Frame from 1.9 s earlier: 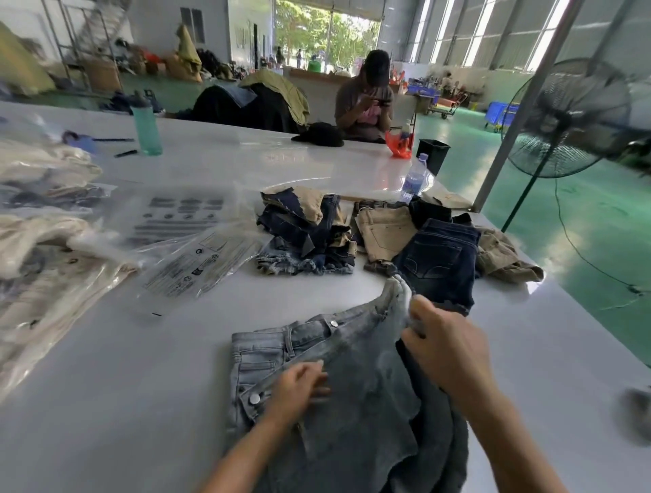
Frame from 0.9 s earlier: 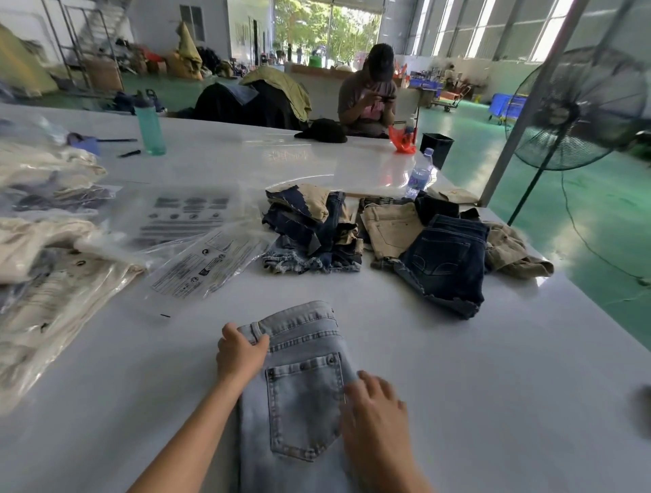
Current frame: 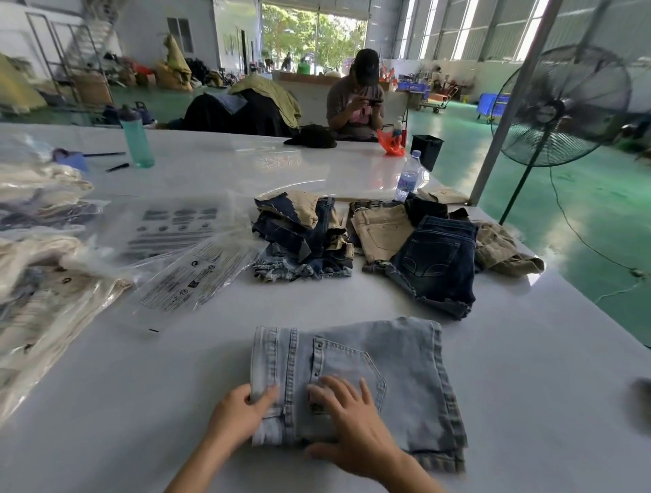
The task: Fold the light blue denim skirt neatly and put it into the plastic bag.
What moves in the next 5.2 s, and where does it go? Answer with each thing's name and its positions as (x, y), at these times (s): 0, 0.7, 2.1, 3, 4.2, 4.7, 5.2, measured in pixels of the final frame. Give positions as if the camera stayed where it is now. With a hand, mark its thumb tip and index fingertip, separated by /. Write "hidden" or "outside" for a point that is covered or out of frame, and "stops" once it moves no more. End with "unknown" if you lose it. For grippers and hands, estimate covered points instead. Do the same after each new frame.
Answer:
light blue denim skirt: (358, 388) (352, 397) (346, 417) (331, 417) (341, 427) (335, 421) (333, 423)
left hand: (277, 380)/(259, 409) (263, 443)/(248, 420) (238, 430)/(231, 432) (335, 405)/(329, 386) (302, 383)/(293, 372) (253, 344)/(241, 372) (304, 380)/(284, 345)
right hand: (304, 447)/(307, 379) (280, 441)/(268, 430) (442, 471)/outside (399, 348)/(422, 368) (413, 345)/(424, 364) (407, 339)/(417, 354) (353, 368)/(358, 340)

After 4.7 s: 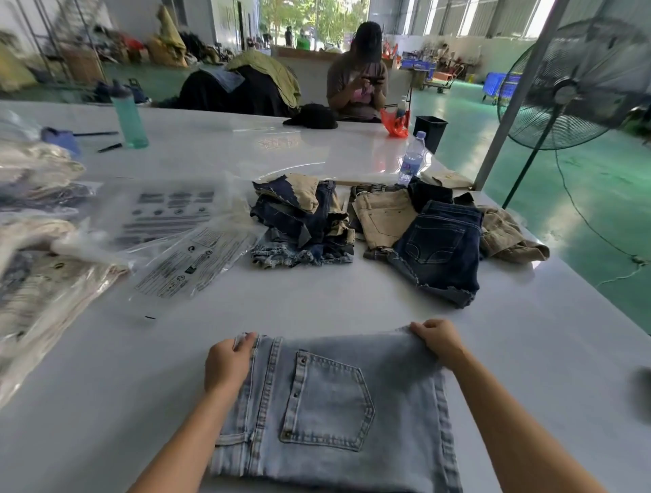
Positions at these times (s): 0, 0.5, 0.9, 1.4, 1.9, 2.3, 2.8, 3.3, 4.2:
light blue denim skirt: (334, 409) (333, 411) (338, 424) (334, 421) (349, 434) (344, 426) (344, 427) (345, 429) (338, 410)
left hand: (250, 331)/(239, 359) (302, 369)/(282, 333) (298, 414)/(291, 365) (321, 467)/(322, 463) (287, 424)/(276, 410) (252, 413)/(221, 422) (248, 431)/(218, 445) (233, 447)/(212, 443) (298, 400)/(282, 374)
right hand: (407, 327)/(417, 342) (352, 357)/(357, 328) (403, 398)/(426, 368) outside/(398, 485) (466, 488)/(460, 482) (432, 474)/(442, 484) (452, 472)/outside outside/(469, 492) (382, 332)/(403, 330)

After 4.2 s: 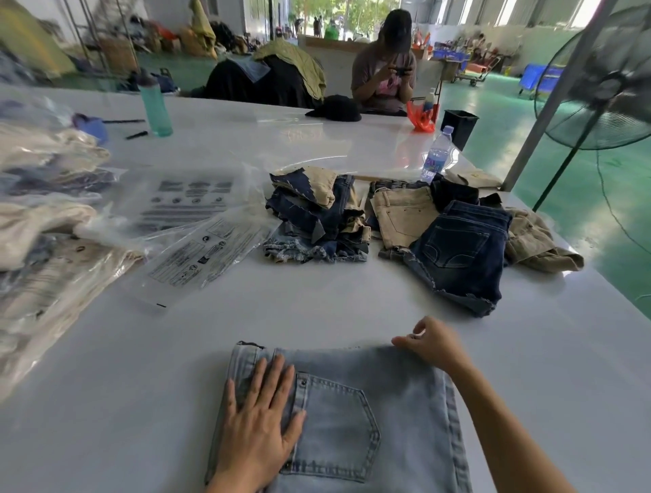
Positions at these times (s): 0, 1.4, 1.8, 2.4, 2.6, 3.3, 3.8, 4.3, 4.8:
light blue denim skirt: (338, 422) (347, 385) (423, 435) stops
clear printed plastic bag: hidden (201, 228) (301, 337) (230, 411) (263, 360) (155, 305) (136, 366) (156, 359) (154, 358)
left hand: (300, 402)/(286, 373) (202, 264)/(205, 265) (339, 418)/(333, 431) (219, 441)/(217, 424) outside/(263, 372) (112, 359)/(119, 345) (220, 387)/(217, 374) (229, 369)/(233, 374) (243, 379)/(238, 387)
right hand: (393, 337)/(415, 337) (351, 354)/(355, 359) (376, 334)/(387, 332) (326, 372)/(332, 392) (359, 335)/(355, 345) (274, 343)/(256, 355) (230, 388)/(231, 394) (264, 377)/(255, 388) (262, 384)/(259, 396)

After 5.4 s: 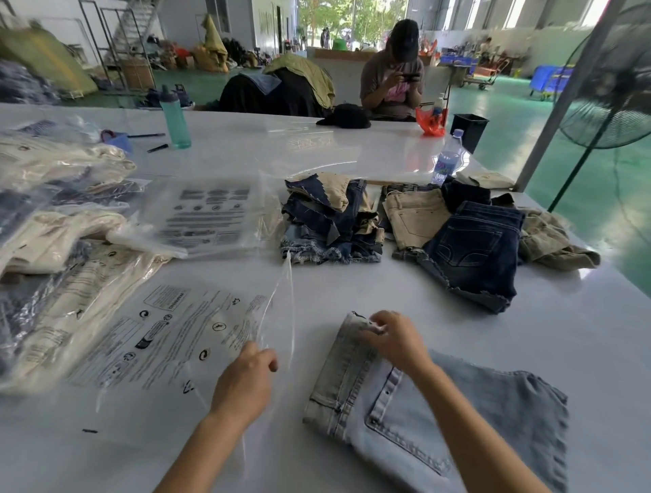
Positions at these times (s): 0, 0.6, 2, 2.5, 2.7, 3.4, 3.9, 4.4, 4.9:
light blue denim skirt: (437, 412) (448, 438) (381, 426) (324, 412) (313, 407) (244, 380) (235, 380) (236, 388) (282, 372)
clear printed plastic bag: (173, 356) (178, 386) (237, 378) (235, 372) (235, 372) (228, 368) (224, 374) (229, 384) (270, 371)
left hand: (262, 356)/(273, 355) (297, 381)/(301, 382) (332, 373)/(350, 323) (324, 415)/(342, 361) (327, 418)/(347, 363) (337, 422)/(372, 363) (329, 440)/(360, 375) outside/(313, 446) (383, 430)/(373, 392)
right hand: (356, 332)/(367, 325) (391, 492)/(397, 416) (343, 371)/(337, 360) (403, 404)/(428, 372) (402, 411)/(413, 367) (321, 358)/(315, 348) (303, 432)/(304, 403) (364, 335)/(382, 327) (381, 319)/(387, 313)

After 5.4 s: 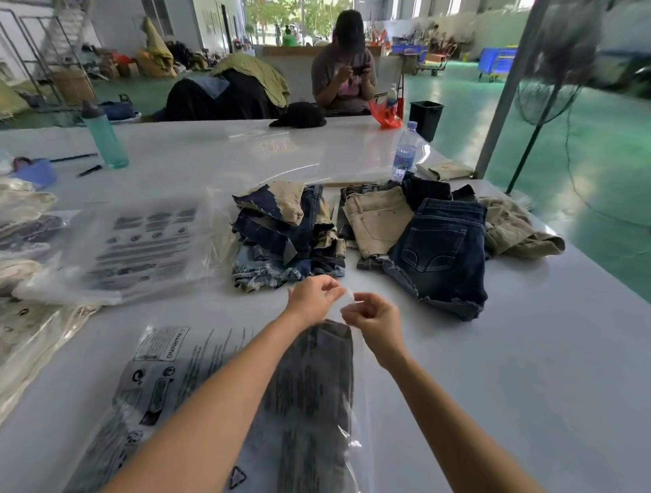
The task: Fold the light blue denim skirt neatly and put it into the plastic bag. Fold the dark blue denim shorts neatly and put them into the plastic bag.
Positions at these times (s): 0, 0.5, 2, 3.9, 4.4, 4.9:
light blue denim skirt: (239, 417) (230, 425) (203, 474) hidden hidden hidden
clear printed plastic bag: (229, 417) (225, 425) (208, 464) hidden hidden hidden
left hand: (343, 285)/(339, 285) (339, 284)/(338, 290) (106, 469)/(67, 461) unknown
right hand: (344, 314)/(350, 299) (344, 302)/(344, 309) (274, 435)/(304, 457) unknown

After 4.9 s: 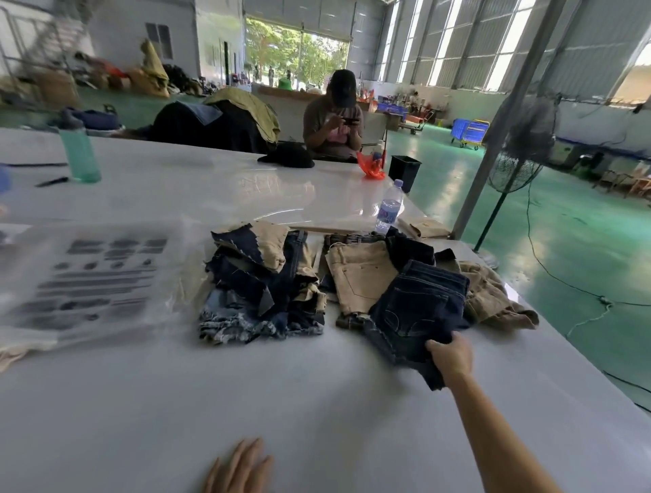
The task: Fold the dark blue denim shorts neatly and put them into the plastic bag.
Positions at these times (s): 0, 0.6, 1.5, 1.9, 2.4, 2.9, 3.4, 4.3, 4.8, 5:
dark blue denim shorts: (419, 317) outside outside outside outside outside outside outside outside outside
left hand: (270, 469)/(279, 451) outside/(186, 476) outside outside outside outside/(172, 458) outside/(138, 453) outside outside/(149, 474) outside
right hand: (429, 346)/(439, 341) outside/(321, 483) outside outside outside (362, 463)/(349, 422) (365, 487)/(376, 445) (530, 330)/(574, 363) (407, 423)/(434, 409) (407, 490)/(442, 492)

